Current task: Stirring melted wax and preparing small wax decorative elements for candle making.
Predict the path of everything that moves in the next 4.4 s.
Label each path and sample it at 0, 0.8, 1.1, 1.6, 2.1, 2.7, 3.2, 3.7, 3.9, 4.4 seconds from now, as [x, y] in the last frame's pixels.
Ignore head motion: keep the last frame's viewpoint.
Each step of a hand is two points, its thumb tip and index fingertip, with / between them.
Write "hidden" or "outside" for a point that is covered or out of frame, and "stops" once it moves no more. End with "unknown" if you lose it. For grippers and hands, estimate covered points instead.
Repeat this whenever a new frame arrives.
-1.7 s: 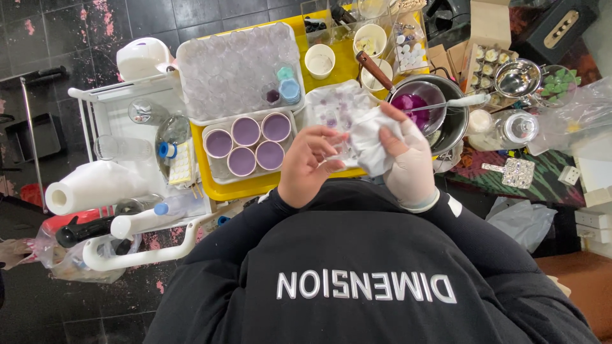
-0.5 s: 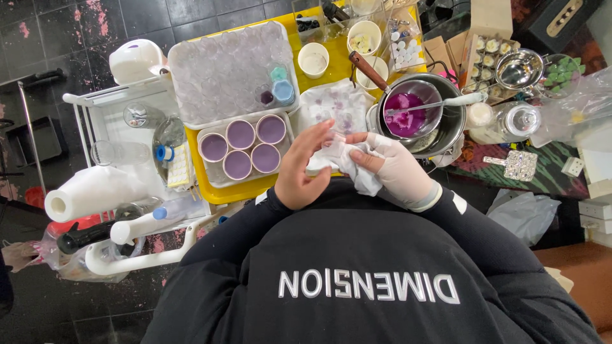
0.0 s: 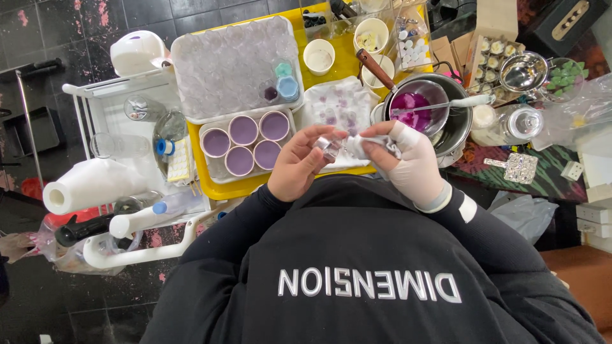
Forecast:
white paper tissue: [371, 146] [448, 154] [448, 156] [445, 157] [429, 151] [361, 153] [366, 135] [370, 145] [370, 158] [350, 143]
small clear plastic cup: hidden hidden hidden hidden [341, 100] [360, 120] [357, 115] [361, 125] [351, 140] [386, 130]
left hand: [319, 149]/[331, 128] [317, 104]/[326, 84] [317, 110]/[327, 83] [328, 92]/[328, 90] [334, 102]/[335, 91] [348, 120]/[351, 108] [347, 127]/[347, 118] [363, 150]/[357, 105] [364, 158]/[357, 121] [358, 174]/[340, 97]
right hand: [368, 148]/[364, 139] [450, 153]/[455, 121] [449, 154]/[455, 124] [448, 154]/[450, 126] [430, 147]/[431, 119] [353, 140]/[354, 112] [374, 133]/[377, 92] [373, 131]/[377, 96] [370, 141]/[362, 114] [359, 165]/[354, 158]

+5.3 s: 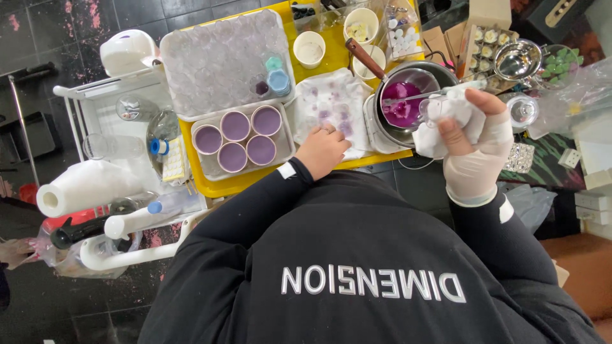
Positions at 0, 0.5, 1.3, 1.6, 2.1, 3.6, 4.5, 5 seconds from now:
white paper tissue: [447, 126] [445, 139] [428, 143] [429, 143] [427, 143] [435, 140] [444, 141] [430, 143]
small clear plastic cup: [438, 108] [432, 123] [418, 128] [418, 128] [416, 128] [424, 125] [436, 126] [419, 126]
small clear plastic cup: hidden hidden hidden hidden hidden [333, 116] [323, 74] hidden
left hand: [340, 157]/[347, 147] [334, 148]/[341, 138] [343, 147]/[345, 144] [341, 147]/[342, 145] [346, 150]/[343, 147] [340, 122]/[337, 119] [325, 78]/[322, 74] [337, 156]/[336, 145]
right hand: [442, 122]/[468, 99] [440, 136]/[462, 112] [424, 140]/[439, 116] [425, 139]/[439, 116] [421, 140]/[435, 117] [430, 135]/[443, 114] [441, 138]/[456, 117] [426, 138]/[438, 116]

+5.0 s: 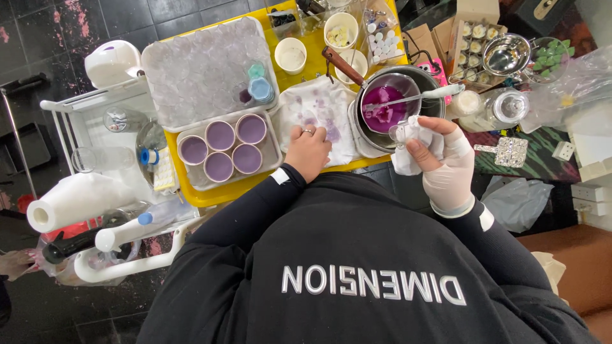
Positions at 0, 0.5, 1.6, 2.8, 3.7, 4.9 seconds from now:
white paper tissue: [414, 149] [415, 151] [423, 150] [351, 146] [340, 158] [429, 160]
left hand: [327, 161]/[326, 150] [325, 151]/[326, 148] [312, 83]/[307, 80] [347, 149]/[356, 128] [332, 153]/[340, 143] [322, 90]/[315, 92]
right hand: [410, 144]/[421, 122] [411, 146]/[421, 124] [420, 148]/[432, 126] [349, 160]/[341, 153] [348, 167]/[329, 154] [430, 157]/[441, 145]

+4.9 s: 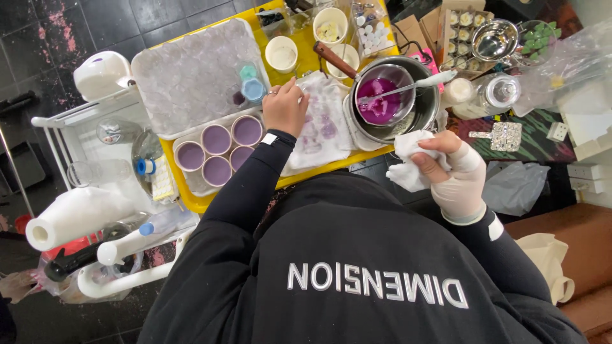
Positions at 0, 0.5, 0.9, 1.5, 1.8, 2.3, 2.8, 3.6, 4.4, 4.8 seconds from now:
white paper tissue: [413, 161] [410, 156] [405, 156] [405, 157] [399, 157] [384, 144] [307, 165] [328, 177] [333, 192] [385, 173]
small clear plastic cup: hidden hidden hidden hidden hidden [303, 128] [298, 168] [310, 170] [316, 186] [297, 133]
left hand: [307, 97]/[299, 100] [306, 108]/[299, 110] [307, 101]/[307, 92] [313, 110]/[319, 91] [314, 109]/[328, 95] [310, 140]/[305, 116] [314, 185]/[309, 167] [320, 182]/[303, 162] [325, 195]/[319, 182] [308, 144]/[299, 122]
right hand: [414, 157]/[423, 146] [411, 154]/[416, 142] [406, 153]/[412, 143] [407, 155]/[413, 144] [400, 155]/[405, 145] [394, 147]/[395, 156] [325, 191]/[303, 182] [344, 194]/[329, 151] [324, 203]/[311, 180] [386, 175]/[390, 144]

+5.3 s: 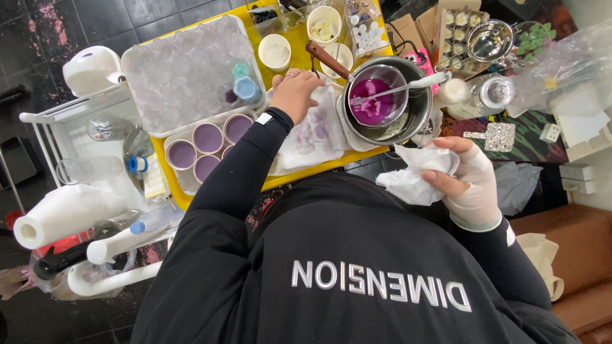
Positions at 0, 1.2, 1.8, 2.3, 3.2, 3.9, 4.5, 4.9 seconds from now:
white paper tissue: [419, 174] [397, 165] [384, 163] [382, 165] [370, 155] [335, 133] [316, 143] [315, 152]
left hand: [314, 106]/[321, 85] [298, 123]/[303, 114] [296, 135]/[302, 124] [291, 135]/[300, 133] [287, 127]/[295, 125] [320, 167]/[316, 150] [316, 165]/[312, 144] [320, 174]/[312, 151]
right hand: [426, 175]/[440, 144] [404, 162]/[410, 133] [390, 160]/[393, 130] [389, 163]/[392, 134] [374, 145]/[378, 129] [347, 143]/[342, 139] [328, 169]/[310, 163] [324, 169]/[311, 160]

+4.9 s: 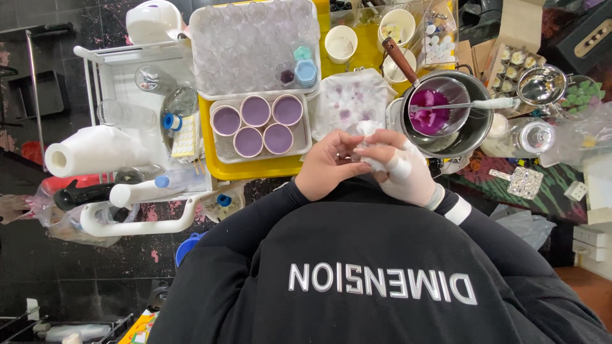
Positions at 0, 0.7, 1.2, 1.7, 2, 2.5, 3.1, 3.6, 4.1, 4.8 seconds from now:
white paper tissue: [368, 143] [369, 149] [358, 148] [374, 156] [375, 154] [368, 150] [424, 143] [429, 144] [426, 143] [432, 149]
small clear plastic cup: [354, 153] [353, 152] [346, 150] [360, 151] [359, 151] [356, 145] [330, 120] [332, 113] hidden hidden
left hand: [363, 167]/[361, 143] [359, 161]/[348, 146] [348, 163]/[339, 148] [359, 170]/[353, 157] [362, 165]/[354, 152] [358, 158]/[352, 145] [340, 127]/[333, 115] [333, 121]/[334, 112] [326, 110]/[344, 91] [358, 118]/[359, 119]
right hand: [371, 163]/[364, 150] [365, 176]/[369, 150] [359, 164]/[362, 153] [373, 178]/[367, 165] [387, 153]/[373, 149] [368, 167]/[367, 156] [429, 149]/[418, 129] [433, 151]/[421, 131] [430, 149]/[418, 129] [436, 155]/[425, 136]

